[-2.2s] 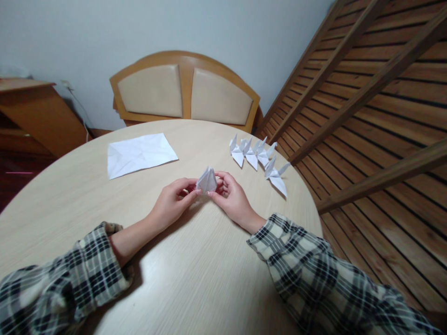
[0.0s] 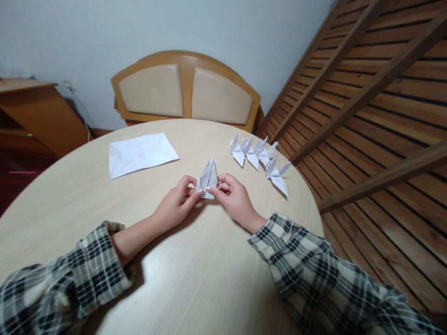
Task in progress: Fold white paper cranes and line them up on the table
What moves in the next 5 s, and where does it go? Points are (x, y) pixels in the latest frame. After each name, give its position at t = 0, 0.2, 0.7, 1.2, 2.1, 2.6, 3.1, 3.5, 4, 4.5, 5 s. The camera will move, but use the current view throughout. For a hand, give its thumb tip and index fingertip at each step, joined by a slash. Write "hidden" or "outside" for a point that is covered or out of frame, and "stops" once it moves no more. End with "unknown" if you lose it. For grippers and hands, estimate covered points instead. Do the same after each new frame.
white paper crane: (207, 181) (207, 182) (208, 187) (207, 187) (207, 183) (204, 180) (203, 188) stops
right hand: (207, 188)/(212, 186) (207, 189)/(213, 188) (210, 185)/(216, 193) (209, 188)/(215, 176) (207, 190)/(207, 192) (208, 196)/(198, 189) (211, 193)/(199, 191) (210, 194)/(199, 193) (215, 185)/(211, 170) (207, 189)/(210, 194) (205, 191)/(210, 196)

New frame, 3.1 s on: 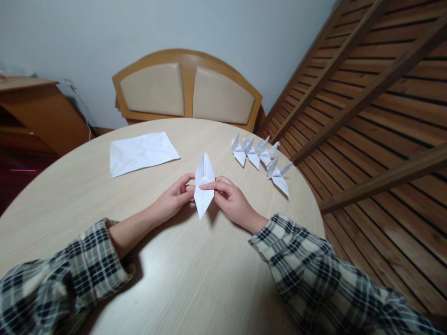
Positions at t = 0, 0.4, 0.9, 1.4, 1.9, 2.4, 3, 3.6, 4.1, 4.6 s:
white paper crane: (204, 186) (204, 187) (204, 186) (205, 186) (204, 188) (203, 189) (204, 190) (205, 187) (205, 183) (212, 180)
left hand: (202, 190)/(203, 181) (201, 189)/(202, 183) (205, 191)/(202, 183) (205, 192)/(202, 185) (205, 189)/(204, 190) (206, 192)/(205, 193) (206, 192)/(206, 193) (204, 188)/(201, 195) (202, 186)/(195, 176) (203, 189)/(202, 187)
right hand: (212, 191)/(199, 189) (211, 192)/(199, 191) (216, 183)/(212, 168) (208, 187)/(211, 192) (206, 189)/(211, 195) (206, 191)/(211, 197) (206, 191)/(212, 197) (212, 185)/(218, 195) (209, 185)/(213, 194) (202, 193)/(205, 186)

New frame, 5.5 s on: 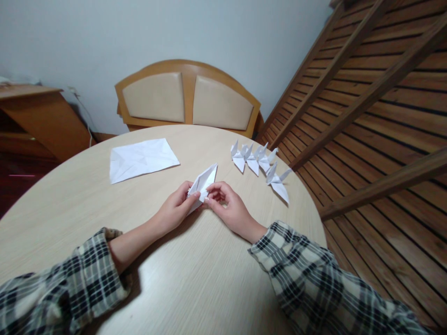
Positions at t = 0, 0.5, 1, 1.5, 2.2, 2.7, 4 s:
white paper crane: (203, 185) (204, 188) (207, 192) (205, 194) (206, 197) (205, 198) (205, 193)
left hand: (201, 194)/(201, 195) (202, 197)/(200, 196) (206, 202)/(206, 199) (204, 199)/(204, 199) stops
right hand: (205, 199)/(206, 192) (207, 195)/(209, 189) (210, 193)/(212, 193) (209, 198)/(209, 197) (210, 199)/(199, 198) (215, 200)/(198, 198) (209, 193)/(214, 202)

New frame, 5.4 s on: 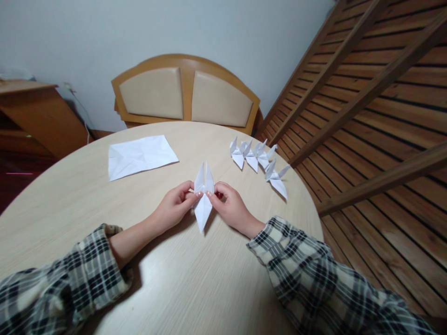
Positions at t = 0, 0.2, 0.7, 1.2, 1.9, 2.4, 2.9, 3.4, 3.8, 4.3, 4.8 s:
white paper crane: (204, 195) (204, 197) (205, 197) (208, 193) (212, 213) (213, 223) (214, 225) (217, 225) (216, 224) stops
left hand: (203, 194)/(199, 198) (203, 196)/(200, 199) (202, 195)/(202, 200) (209, 201)/(203, 205) (200, 189)/(199, 206) (200, 192)/(202, 191) (198, 195)/(200, 193) (202, 199)/(199, 197) (199, 200)/(198, 199) (197, 196)/(197, 196) (197, 196)/(197, 196)
right hand: (206, 192)/(213, 201) (203, 194)/(208, 200) (204, 193)/(205, 199) (211, 185)/(213, 194) (207, 190)/(205, 198) (198, 204)/(196, 210) (198, 206)/(194, 210) (199, 204)/(198, 208) (197, 203)/(203, 211) (199, 198)/(201, 207) (202, 195)/(208, 205)

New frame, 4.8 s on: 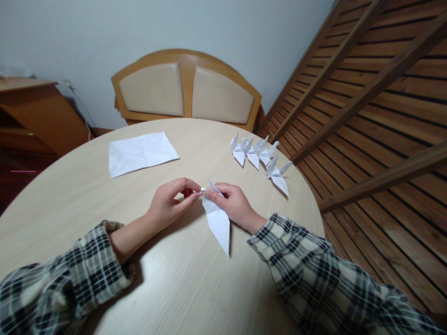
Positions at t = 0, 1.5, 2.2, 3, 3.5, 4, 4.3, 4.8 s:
white paper crane: (217, 218) (215, 222) (208, 205) (205, 185) (203, 189) (201, 190) (205, 192) (208, 191)
left hand: (198, 193)/(198, 193) (204, 193)/(199, 204) (190, 177)/(188, 192) (197, 184)/(197, 193) (195, 186)/(196, 194) (194, 189)/(191, 195) (195, 191)/(194, 197) (201, 188)/(196, 198)
right hand: (203, 192)/(209, 203) (204, 194)/(208, 201) (202, 195)/(204, 197) (226, 179)/(212, 185) (213, 182)/(209, 185) (218, 179)/(219, 188) (210, 186)/(207, 193) (214, 180)/(215, 191)

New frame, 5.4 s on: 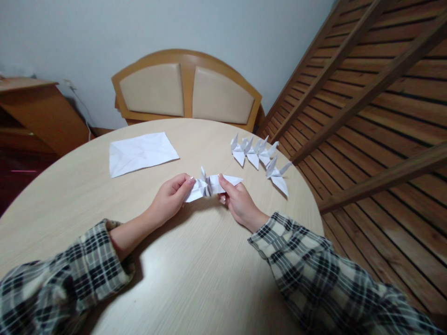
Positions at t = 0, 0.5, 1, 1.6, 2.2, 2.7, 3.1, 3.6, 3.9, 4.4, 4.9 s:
white paper crane: (208, 186) (208, 189) (208, 185) (209, 186) (208, 187) (207, 188) (203, 185) (201, 177) (251, 150) (263, 168) (261, 168)
left hand: (197, 180)/(193, 193) (199, 183)/(195, 195) (195, 179)/(192, 191) (195, 180)/(192, 192) (193, 180)/(189, 191) (195, 183)/(190, 194) (191, 178)/(185, 190) (179, 169)/(182, 164) (166, 163)/(167, 162) (171, 167)/(171, 166) (172, 167)/(172, 166)
right hand: (218, 175)/(217, 186) (219, 175)/(219, 188) (221, 173)/(218, 186) (223, 173)/(222, 187) (221, 175)/(219, 188) (221, 175)/(220, 188) (221, 174)/(219, 186) (226, 173)/(229, 188) (259, 164)/(256, 167) (261, 185)/(261, 182) (261, 181)/(261, 178)

